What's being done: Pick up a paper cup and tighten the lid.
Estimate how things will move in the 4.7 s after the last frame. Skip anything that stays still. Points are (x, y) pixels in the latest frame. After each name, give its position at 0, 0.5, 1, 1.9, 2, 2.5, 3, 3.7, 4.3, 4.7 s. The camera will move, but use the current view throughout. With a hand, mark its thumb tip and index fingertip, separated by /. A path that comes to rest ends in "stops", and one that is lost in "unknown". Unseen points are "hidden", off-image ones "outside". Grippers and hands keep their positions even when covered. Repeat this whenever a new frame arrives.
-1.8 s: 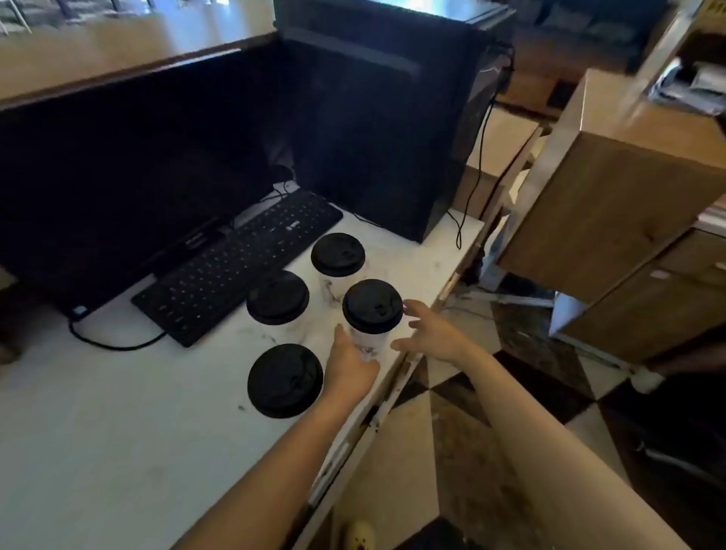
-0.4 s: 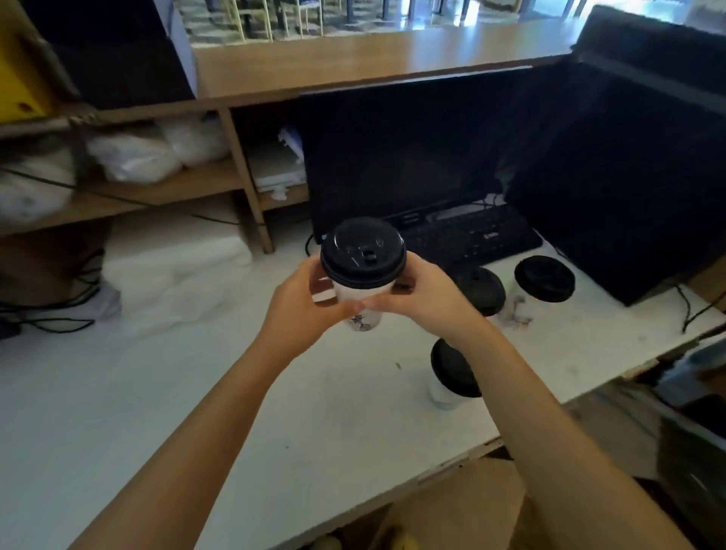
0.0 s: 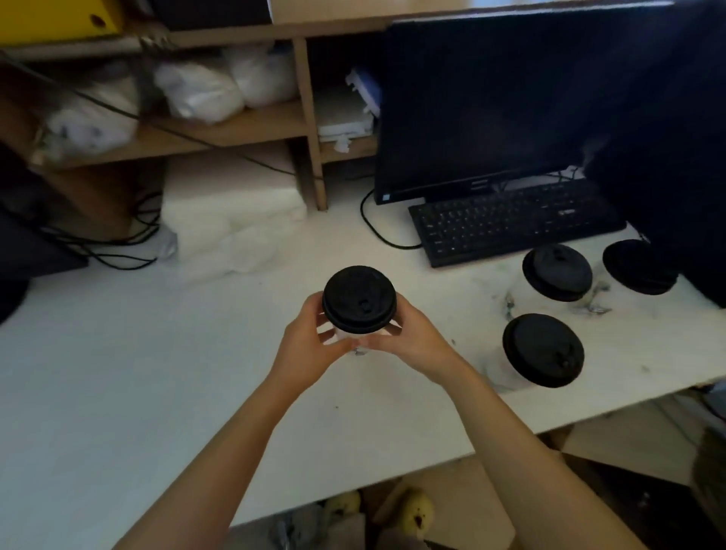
white paper cup with black lid: (360, 310) (352, 323) (353, 317) (356, 328) (358, 327) (362, 337) (352, 348) (346, 343) (337, 344) (336, 337)
left hand: (361, 338)/(340, 294) (321, 354)/(321, 313) (334, 284)/(349, 276) (341, 295)/(342, 278) (339, 295)/(341, 279) (355, 294)/(362, 282) (380, 300)/(384, 278) (368, 297)/(363, 275) (368, 303)/(374, 282) (369, 305)/(377, 282)
right hand: (355, 341)/(366, 289) (377, 348)/(360, 304) (357, 286)/(347, 277) (367, 298)/(353, 291) (366, 298)/(352, 292) (344, 378)/(357, 321) (328, 371)/(349, 322) (317, 365)/(349, 332) (313, 365)/(338, 322) (312, 360)/(335, 311)

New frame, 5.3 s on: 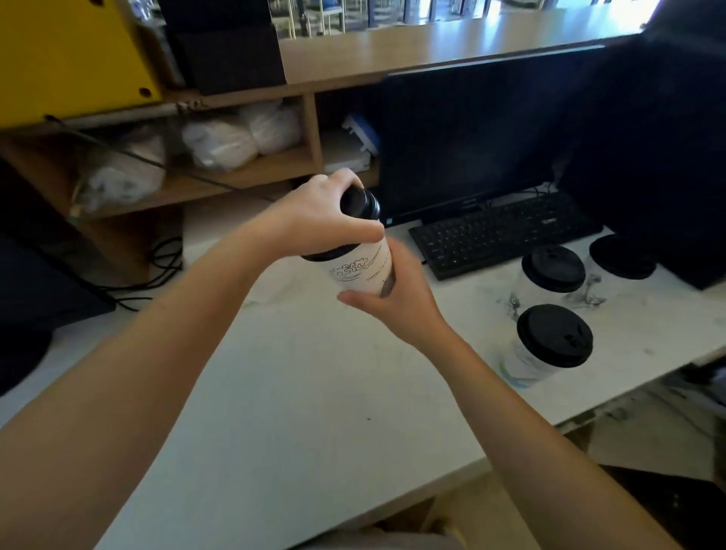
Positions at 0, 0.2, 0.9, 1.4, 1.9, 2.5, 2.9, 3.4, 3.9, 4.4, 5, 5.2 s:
white paper cup with black lid: (356, 247) (358, 246) (359, 306) (354, 315) (352, 306) (357, 306) (356, 306) (369, 277) (360, 224) (349, 209) (355, 199) (349, 200)
left hand: (384, 227)/(367, 193) (351, 225)/(348, 190) (302, 263)/(329, 257) (325, 304)/(314, 279) (324, 312)/(302, 257) (330, 304)/(322, 264) (324, 297)/(318, 259) (353, 309)/(331, 261) (364, 279)/(347, 236) (364, 266)/(350, 224) (336, 247)/(320, 208) (323, 226)/(309, 182)
right hand: (338, 289)/(363, 245) (417, 247)/(381, 262) (404, 301)/(400, 282) (397, 295)/(390, 285) (382, 310)/(388, 288) (398, 277)/(390, 279) (383, 295)/(387, 280) (393, 261)/(387, 255) (358, 214)/(375, 184) (336, 203)/(354, 162) (381, 185)/(376, 182) (383, 205)/(380, 199)

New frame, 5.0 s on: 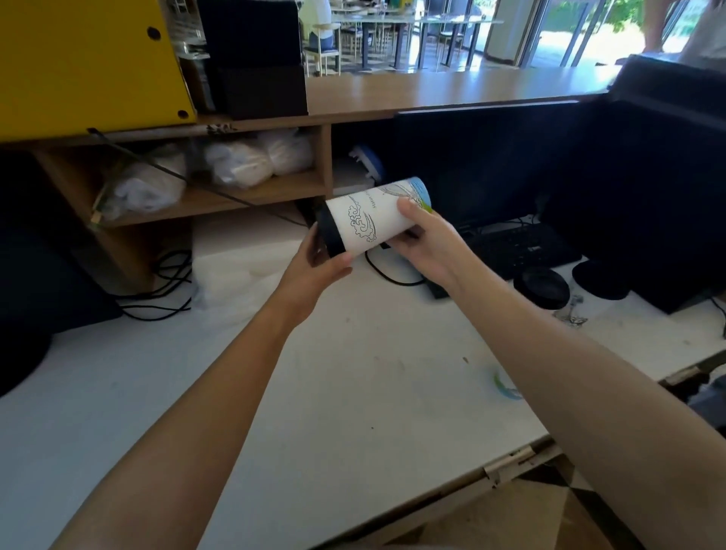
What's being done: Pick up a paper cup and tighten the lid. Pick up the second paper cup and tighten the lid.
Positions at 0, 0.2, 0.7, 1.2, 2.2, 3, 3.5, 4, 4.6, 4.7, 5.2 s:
white paper cup with black lid: (371, 217) (366, 218) (357, 209) (321, 254) (314, 311) stops
white paper cup with black lid: (509, 382) (509, 382) (509, 382) (509, 382) (509, 382) (509, 382) (609, 312) (610, 263) (395, 287) (374, 297) (356, 277)
left hand: (356, 257)/(337, 224) (346, 237)/(331, 200) (349, 206)/(330, 159) (324, 264)/(314, 230) (320, 328)/(299, 295) (397, 368)/(390, 351) (527, 376)/(521, 324) (495, 354)/(490, 307) (333, 389)/(330, 335) (324, 400)/(322, 343) (299, 339)/(305, 326)
right hand: (396, 205)/(390, 203) (397, 223)/(391, 219) (349, 265)/(351, 229) (318, 300)/(327, 260) (315, 351)/(318, 313) (429, 393)/(429, 382) (527, 383)/(550, 356) (489, 362)/(500, 319) (341, 390)/(345, 338) (330, 396)/(336, 344) (347, 325)/(331, 325)

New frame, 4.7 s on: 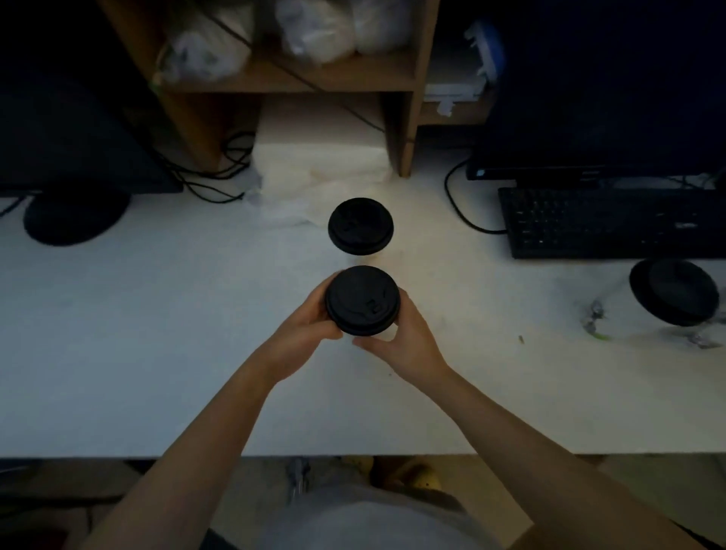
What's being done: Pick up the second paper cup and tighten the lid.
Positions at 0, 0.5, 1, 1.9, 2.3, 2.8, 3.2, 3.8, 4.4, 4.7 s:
white paper cup with black lid: (363, 304) (351, 291) (354, 286) (367, 313) (374, 314) (406, 337) (408, 334) (436, 331) (392, 403) (365, 409)
left hand: (340, 340)/(355, 278) (329, 269)/(341, 255) (332, 274)/(349, 261) (341, 286)/(342, 266) (344, 287)/(350, 269) (398, 285)/(392, 261) (400, 295)/(392, 295) (400, 285)/(387, 279) (414, 326)/(408, 303) (403, 327)/(394, 312)
right hand: (350, 336)/(372, 282) (388, 268)/(370, 262) (367, 275)/(359, 264) (373, 279)/(357, 277) (374, 281)/(359, 280) (363, 360)/(374, 297) (355, 354)/(359, 303) (349, 359)/(369, 314) (344, 380)/(375, 331) (342, 381)/(370, 331)

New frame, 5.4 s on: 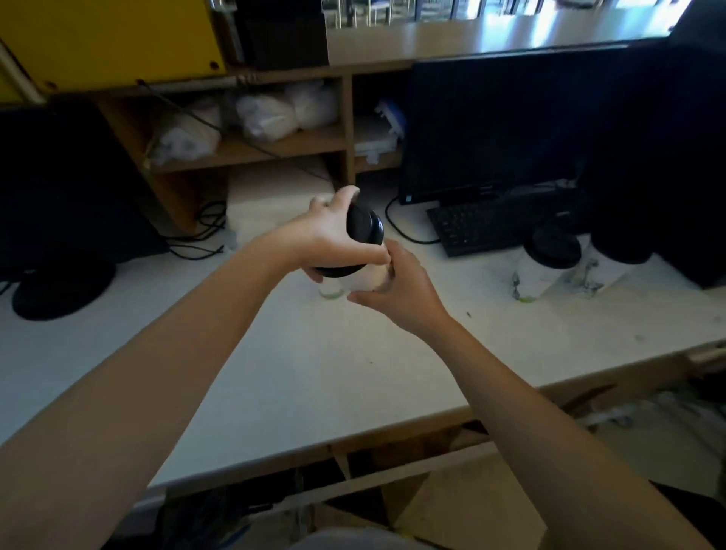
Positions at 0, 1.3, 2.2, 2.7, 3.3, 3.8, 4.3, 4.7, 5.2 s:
white paper cup with black lid: (356, 249) (369, 193) (363, 205) (385, 184) (376, 132) (371, 144) (375, 144) (372, 113) (404, 102)
left hand: (391, 251)/(361, 188) (352, 216)/(324, 133) (326, 201)/(323, 166) (379, 217)/(343, 164) (386, 204)/(370, 164) (383, 211)/(358, 168) (341, 160)/(343, 145) (371, 80)/(324, 26) (414, 118)/(404, 96)
right hand: (345, 295)/(364, 250) (416, 155)/(403, 180) (394, 185)/(395, 178) (414, 154)/(406, 158) (367, 109)/(386, 80) (362, 126)/(383, 92) (408, 142)/(405, 128) (377, 180)/(381, 145) (393, 148)/(408, 110)

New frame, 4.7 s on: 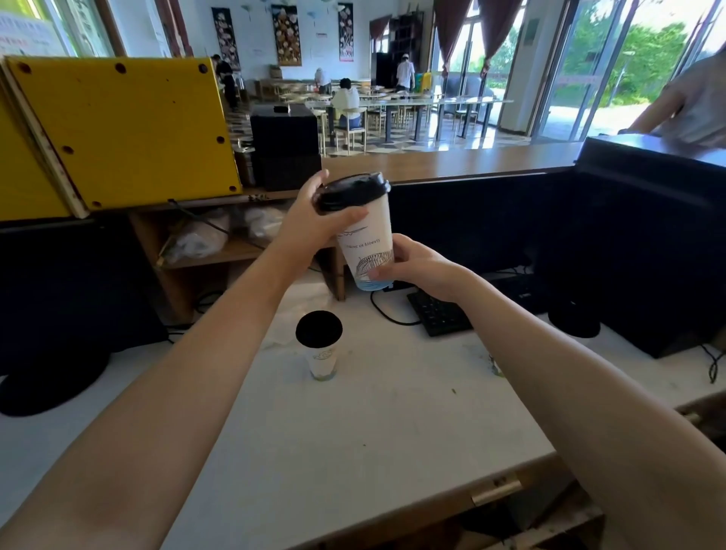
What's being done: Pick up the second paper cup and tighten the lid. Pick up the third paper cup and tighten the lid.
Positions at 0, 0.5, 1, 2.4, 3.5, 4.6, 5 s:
white paper cup with black lid: (362, 229) (385, 220) (386, 305) (367, 331) stops
white paper cup with black lid: (496, 365) (496, 365) (496, 365) (496, 365) (521, 305) (331, 387) (330, 378)
left hand: (362, 210)/(326, 173) (393, 233)/(384, 217) (399, 317)/(375, 300) (464, 383)/(444, 365) (497, 332)/(491, 304) (335, 417)/(313, 380) (306, 368)/(311, 361)
right hand: (367, 277)/(368, 249) (378, 253)/(387, 224) (384, 334)/(393, 305) (502, 390)/(506, 386) (495, 332)/(505, 302) (331, 422)/(333, 372) (333, 358)/(322, 363)

